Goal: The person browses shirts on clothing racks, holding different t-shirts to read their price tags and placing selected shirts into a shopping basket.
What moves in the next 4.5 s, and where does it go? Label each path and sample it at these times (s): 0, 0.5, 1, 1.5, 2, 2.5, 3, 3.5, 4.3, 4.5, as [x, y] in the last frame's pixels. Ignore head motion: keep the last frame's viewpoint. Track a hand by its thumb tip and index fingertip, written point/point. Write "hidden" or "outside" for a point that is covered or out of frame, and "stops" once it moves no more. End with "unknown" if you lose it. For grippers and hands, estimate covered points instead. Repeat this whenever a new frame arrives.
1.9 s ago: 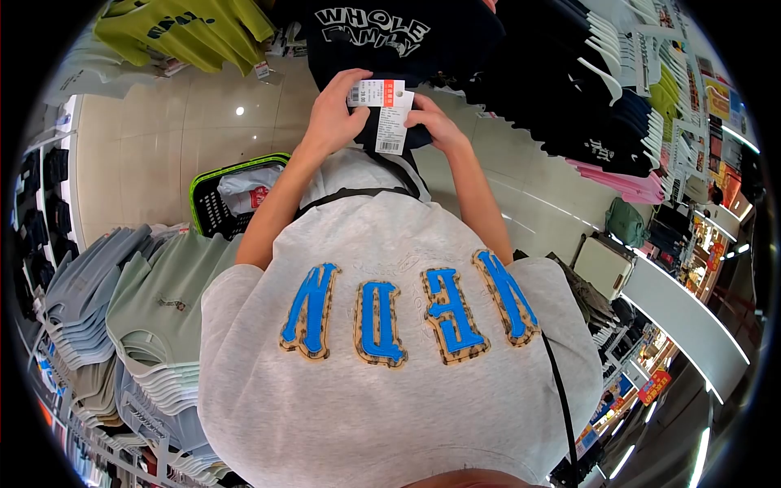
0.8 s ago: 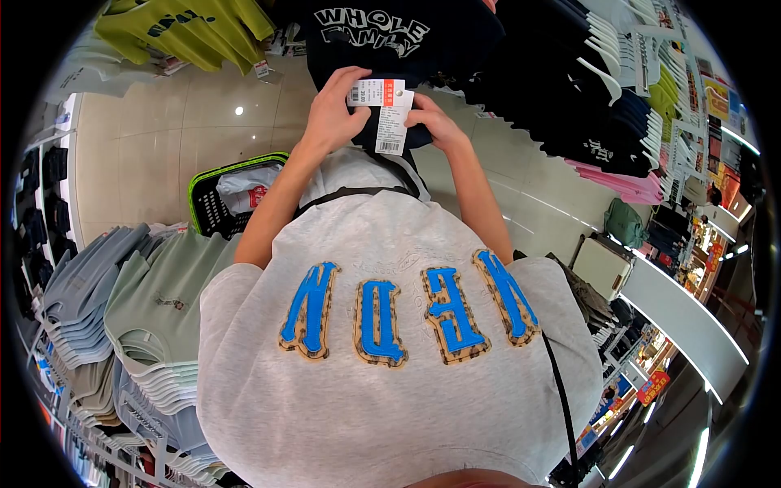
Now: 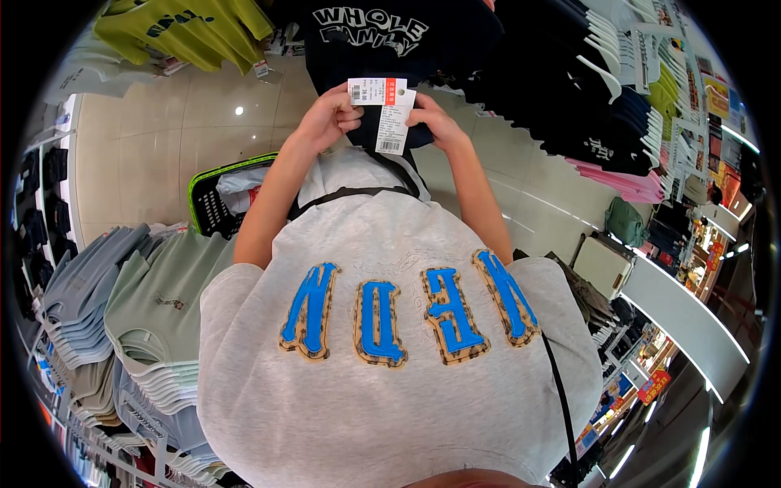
navy WHOLE FAMILY t-shirt: [383, 45] [383, 45] [384, 45] [383, 45] [383, 46] [383, 44] [383, 44] [383, 39] [363, 20] [363, 20]
left hand: [350, 109]/[362, 93] [349, 107]/[367, 89] [350, 104]/[369, 85] [348, 103]/[370, 82] [347, 104]/[368, 84] [348, 80]/[360, 82] [371, 102]/[372, 108] [380, 120]/[374, 117] [398, 169]/[391, 166] [412, 162]/[406, 159]

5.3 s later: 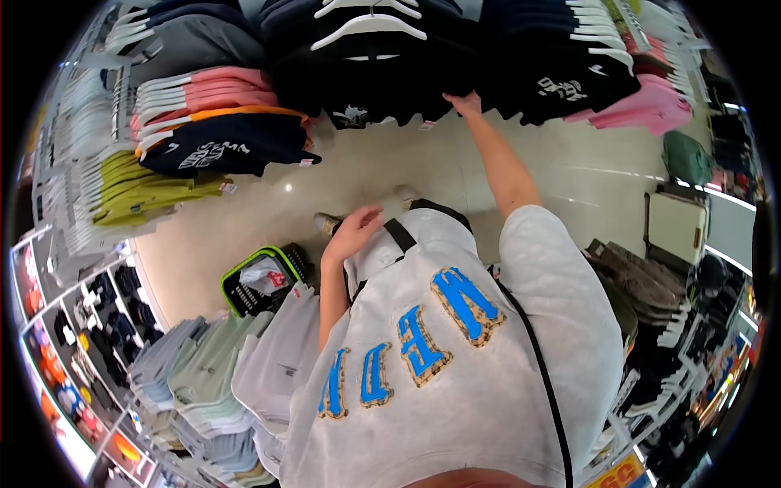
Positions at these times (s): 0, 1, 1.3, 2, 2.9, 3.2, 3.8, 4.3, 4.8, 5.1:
black t-shirt with white wing print: [378, 77] [413, 110] [411, 111] [433, 125] [430, 134] [429, 137] [432, 136] [432, 136] [430, 142] [426, 143]
left hand: [380, 219]/[379, 211] [404, 176]/[400, 178] [405, 159]/[411, 158] [428, 204]/[429, 205] [440, 220]/[445, 217] [439, 221]/[445, 220] [441, 222]/[447, 225] [444, 224]/[449, 222] [441, 227]/[448, 226] [442, 230]/[448, 231]
right hand: [442, 96]/[467, 85] [430, 160]/[415, 153] [412, 191]/[410, 186] [440, 160]/[432, 162] [440, 163]/[440, 169] [440, 164]/[444, 171] [441, 164]/[445, 171] [442, 165]/[445, 171] [442, 173]/[445, 175] [440, 173]/[444, 175]

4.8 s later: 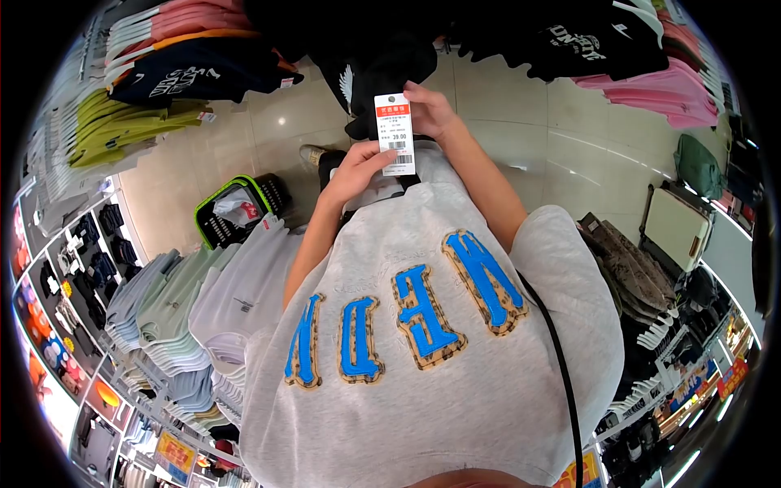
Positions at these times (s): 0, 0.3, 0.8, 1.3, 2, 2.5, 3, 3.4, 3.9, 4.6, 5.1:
left hand: [394, 153]/[404, 154] [394, 157]/[404, 159] [391, 156]/[401, 156] [390, 155]/[399, 160] [394, 159]/[401, 157] [389, 170]/[393, 163] [377, 170]/[394, 155] [374, 171]/[394, 156] [373, 166]/[393, 154] stops

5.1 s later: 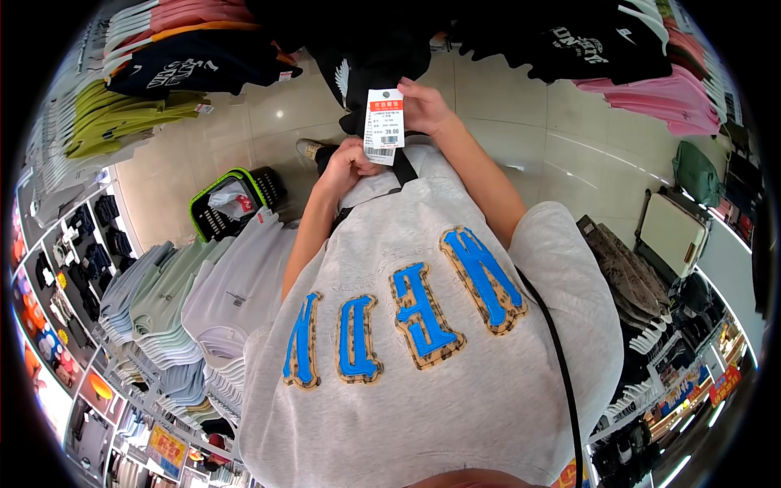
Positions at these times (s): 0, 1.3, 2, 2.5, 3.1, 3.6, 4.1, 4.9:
black t-shirt with white wing print: [370, 39] [380, 13] [508, 91] stops
white t-shirt with small chest logo: [234, 282] [234, 282] [234, 282] [233, 303] [209, 326] [214, 292] [198, 307] [193, 334]
left hand: [362, 163]/[386, 152] [365, 144]/[357, 146] [256, 229]/[255, 228] [223, 256]/[223, 255] [200, 259]/[198, 256] [180, 249]/[177, 260] [204, 224]/[212, 222] [194, 236]/[195, 231]
right hand: [397, 86]/[401, 89] [412, 78]/[407, 80] [331, 116]/[338, 117] [232, 135]/[237, 133] [217, 209]/[217, 210] [226, 183]/[231, 179] [194, 238]/[206, 235] [204, 267]/[211, 258]

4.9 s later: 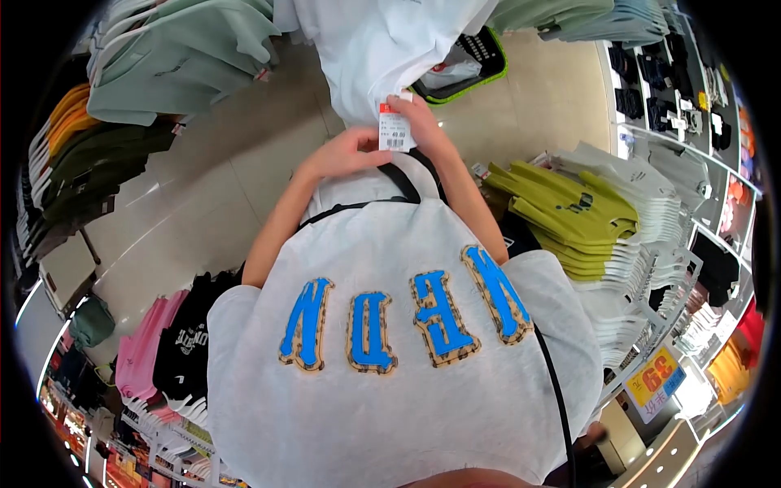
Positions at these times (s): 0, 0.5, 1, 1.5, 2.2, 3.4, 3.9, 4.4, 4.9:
white t-shirt with small chest logo: [384, 43] [358, 46] [348, 50] [351, 52] [350, 53] [344, 55] [345, 59] [343, 60] [340, 65]
left hand: [389, 153]/[398, 147] [358, 163]/[358, 168] [355, 159]/[358, 167] [352, 157]/[352, 169] [355, 161]/[355, 170] [362, 161]/[367, 165] [364, 164]/[369, 167] [364, 172]/[373, 164] [364, 177]/[370, 169]
right hand: [390, 99]/[383, 108] [365, 100]/[358, 112] [364, 102]/[356, 116] [368, 105]/[358, 116] [367, 103]/[362, 121] [363, 106]/[355, 120] [360, 111]/[352, 126] [360, 111]/[357, 129] [358, 113]/[357, 133]

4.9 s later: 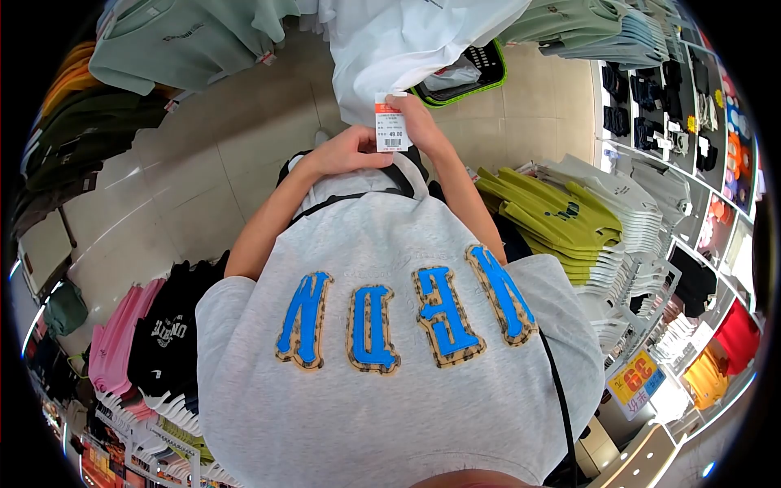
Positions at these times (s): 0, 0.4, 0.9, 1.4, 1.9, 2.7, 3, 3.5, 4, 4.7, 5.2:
white t-shirt with small chest logo: [402, 40] [404, 30] [418, 4] outside stops
mint green t-shirt with chest lettering: [189, 41] [189, 41] [189, 41] [189, 41] [194, 35] [225, 47] [243, 53] [232, 33] [208, 32] [200, 30] [200, 32]
left hand: [390, 161]/[394, 154] [390, 171]/[389, 169] [408, 153]/[407, 152] [422, 105]/[421, 106] [359, 118]/[360, 111] [235, 150]/[232, 139] [241, 138]/[242, 117] [185, 64]/[200, 53] [173, 23]/[186, 15] [208, 36]/[220, 29] [213, 43]/[219, 31]
right hand: [390, 96]/[383, 116] [412, 79]/[398, 83] [457, 98]/[452, 98] [420, 53]/[418, 56] outside [233, 103]/[225, 91] [186, 91]/[159, 87] [212, 109]/[212, 90] [227, 12]/[215, 34] [216, 24]/[221, 33] [226, 28]/[220, 32]

